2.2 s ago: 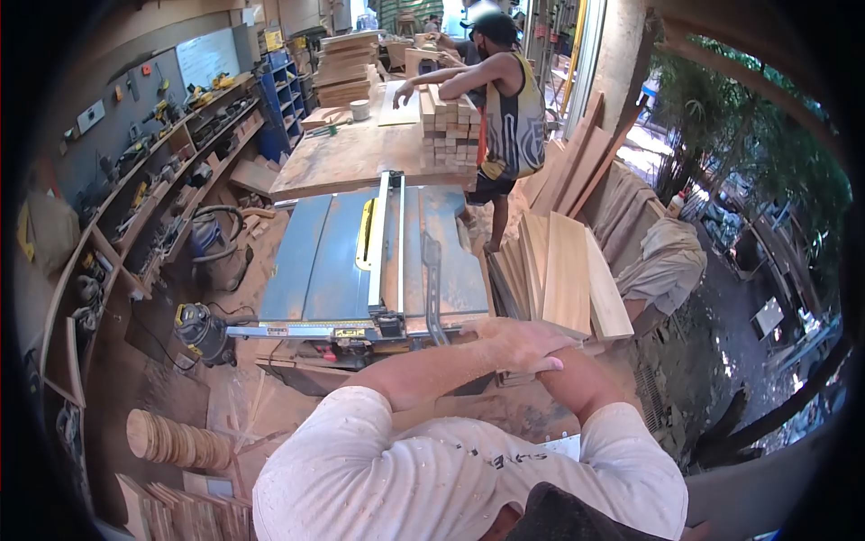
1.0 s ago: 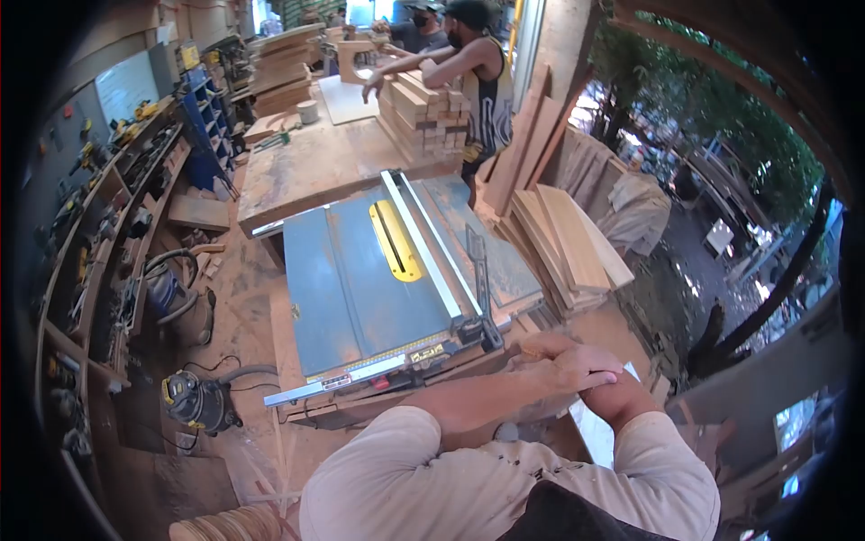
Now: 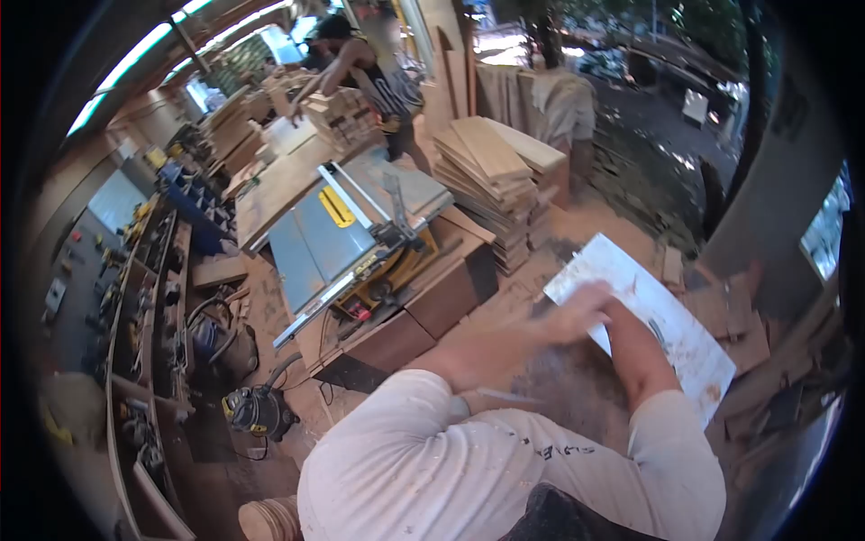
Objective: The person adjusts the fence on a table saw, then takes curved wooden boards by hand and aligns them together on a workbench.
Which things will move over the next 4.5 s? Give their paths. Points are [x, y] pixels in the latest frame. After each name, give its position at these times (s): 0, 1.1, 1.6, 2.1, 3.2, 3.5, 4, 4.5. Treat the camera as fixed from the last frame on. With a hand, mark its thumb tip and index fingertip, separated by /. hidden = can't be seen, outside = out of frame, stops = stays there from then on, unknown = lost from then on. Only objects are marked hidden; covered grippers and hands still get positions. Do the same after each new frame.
left hand: [603, 325]/[609, 297] [612, 350]/[632, 314] [626, 379]/[655, 338] [488, 306]/[479, 277] [287, 304]/[286, 307] [283, 304]/[283, 309] [290, 296]/[291, 304] [291, 296]/[290, 304]
right hand: [588, 328]/[588, 316] [559, 332]/[557, 323] [551, 340]/[549, 328] [561, 359]/[562, 340] [373, 200]/[363, 179] [401, 199]/[403, 179] [416, 189]/[418, 175] [418, 189]/[417, 180]

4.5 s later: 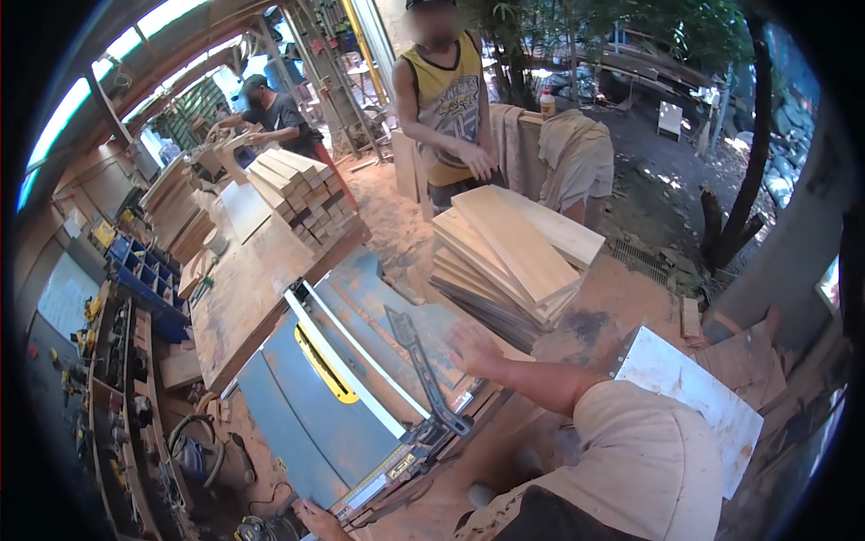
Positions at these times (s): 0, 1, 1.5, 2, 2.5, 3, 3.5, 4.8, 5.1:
black plastic push stick: [424, 372] [424, 372] [424, 372] [424, 372] [424, 372] [424, 372] [424, 372] [384, 290] [350, 275]

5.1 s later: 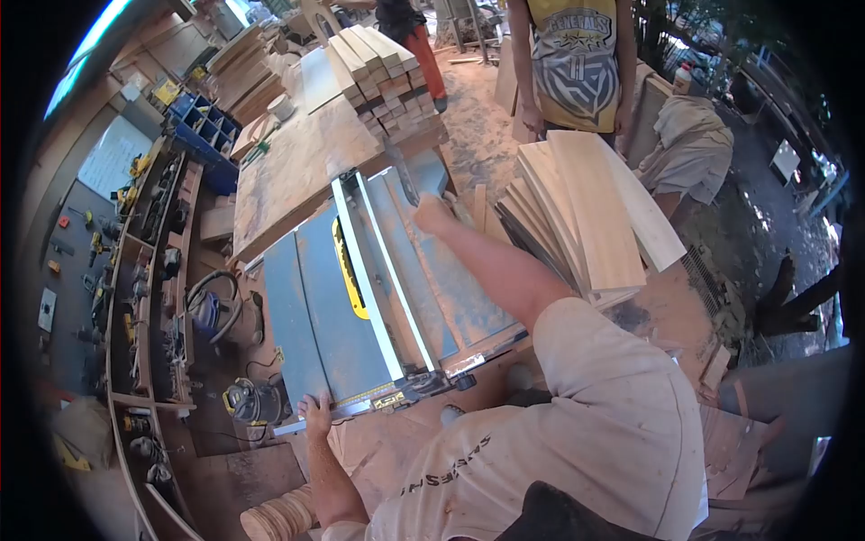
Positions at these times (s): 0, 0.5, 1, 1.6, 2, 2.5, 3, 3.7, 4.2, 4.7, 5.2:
black plastic push stick: [407, 184] [402, 182] [399, 176] [401, 175] [401, 175] [402, 176] [405, 179] [449, 267] [431, 284] [425, 291] [425, 291]
right hand: [408, 208]/[419, 203] [402, 205]/[413, 203] [400, 203]/[410, 203] [405, 203]/[411, 201] [403, 205]/[411, 203] [401, 203]/[411, 202] [404, 205]/[415, 203] [480, 319]/[487, 296] [477, 333]/[491, 310] stops

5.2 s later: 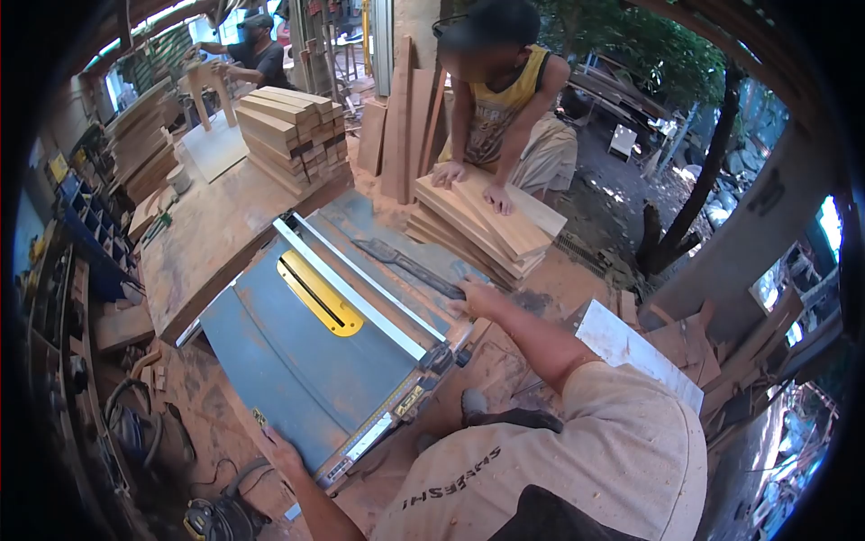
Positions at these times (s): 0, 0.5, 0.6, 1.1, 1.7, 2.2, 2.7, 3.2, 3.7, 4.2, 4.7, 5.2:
yellow and black tape measure: hidden hidden hidden hidden hidden hidden hidden hidden [664, 418] [664, 418] [664, 418] [634, 369]
gray metal wrenches: hidden hidden hidden hidden hidden hidden hidden hidden [650, 391] [650, 391] [650, 391] [625, 357]
left hand: [267, 430]/[263, 428] [267, 429]/[260, 429] [268, 429]/[262, 428] [268, 429]/[262, 427] [267, 429]/[262, 427] [270, 426]/[263, 424] [268, 429]/[264, 427] [267, 429]/[263, 427] [269, 426]/[264, 424] [282, 428]/[267, 431] [543, 394]/[530, 377] [572, 417]/[557, 401]
right hand: [455, 302]/[456, 284] [442, 293]/[439, 287] [438, 324]/[430, 320] [554, 499]/[498, 519] [574, 532]/[511, 533] [554, 530]/[523, 534] [353, 215]/[365, 181] [395, 231]/[393, 202] [566, 350]/[574, 338] [608, 412]/[611, 414] [658, 419]/[671, 419] [628, 371]/[638, 363]

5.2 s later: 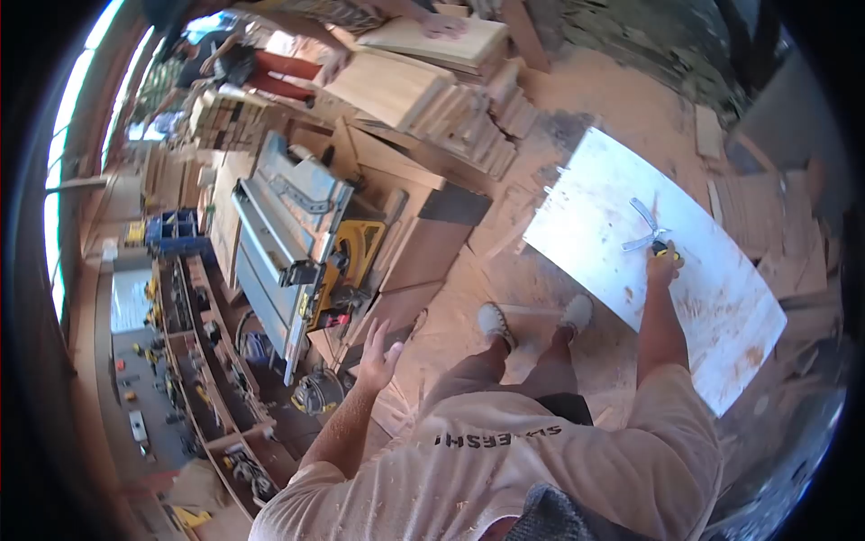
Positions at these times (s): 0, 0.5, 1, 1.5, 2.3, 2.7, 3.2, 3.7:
yellow and black tape measure: [662, 250] [601, 215] stops
gray metal wrenches: [646, 227] [591, 184] stops
wide wooden board: [383, 87] [383, 87] [383, 87] [382, 84] [375, 99] [416, 141] [668, 261] [718, 312]
left hand: [399, 345]/[386, 322] [399, 287]/[389, 266] [394, 91]/[398, 104] [394, 101]/[394, 109] [363, 130]/[373, 145] [417, 196]/[417, 193] [598, 312]/[596, 297] [622, 354]/[620, 342]
right hand: [651, 251]/[671, 241] [592, 215]/[619, 200] [421, 166]/[418, 146] [433, 185]/[433, 160] [607, 281]/[613, 266] [586, 266]/[595, 254] [678, 292]/[669, 295] [723, 337]/[717, 341]

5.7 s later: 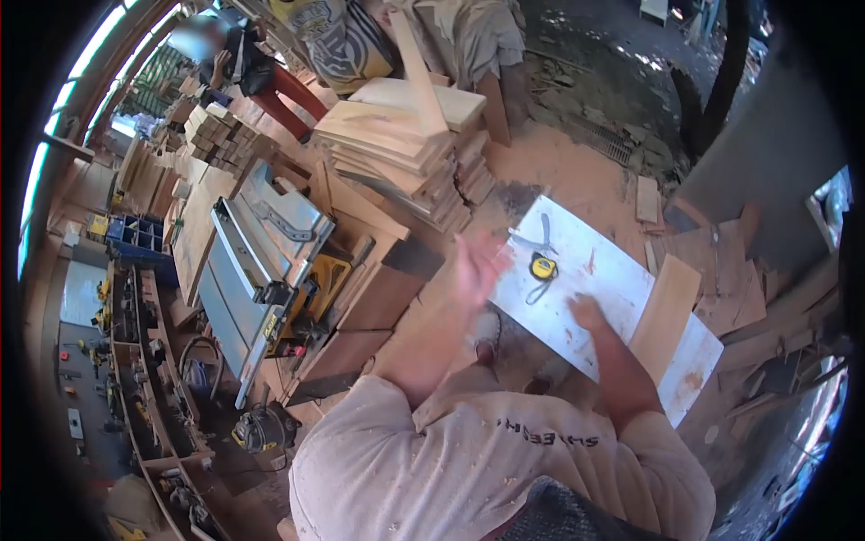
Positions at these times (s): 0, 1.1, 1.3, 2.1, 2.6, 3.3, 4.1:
wide wooden board: [661, 329] [665, 341] [667, 340] [664, 340] [664, 342] [683, 366] [699, 377]
narrow wooden strip: [419, 72] [617, 291] [629, 313] [643, 325] [643, 325] [665, 351] [683, 362]
left hand: [457, 235]/[494, 229] [581, 299]/[603, 321] [607, 324]/[605, 337] [623, 350]/[627, 321] [623, 355]/[625, 317] [649, 381]/[654, 347] [659, 395]/[664, 384]
right hand: [567, 302]/[573, 298] [634, 387]/[645, 381] [647, 380]/[666, 375] [645, 375]/[668, 370] [640, 379]/[661, 372] [664, 405]/[681, 399] [680, 407]/[692, 409]

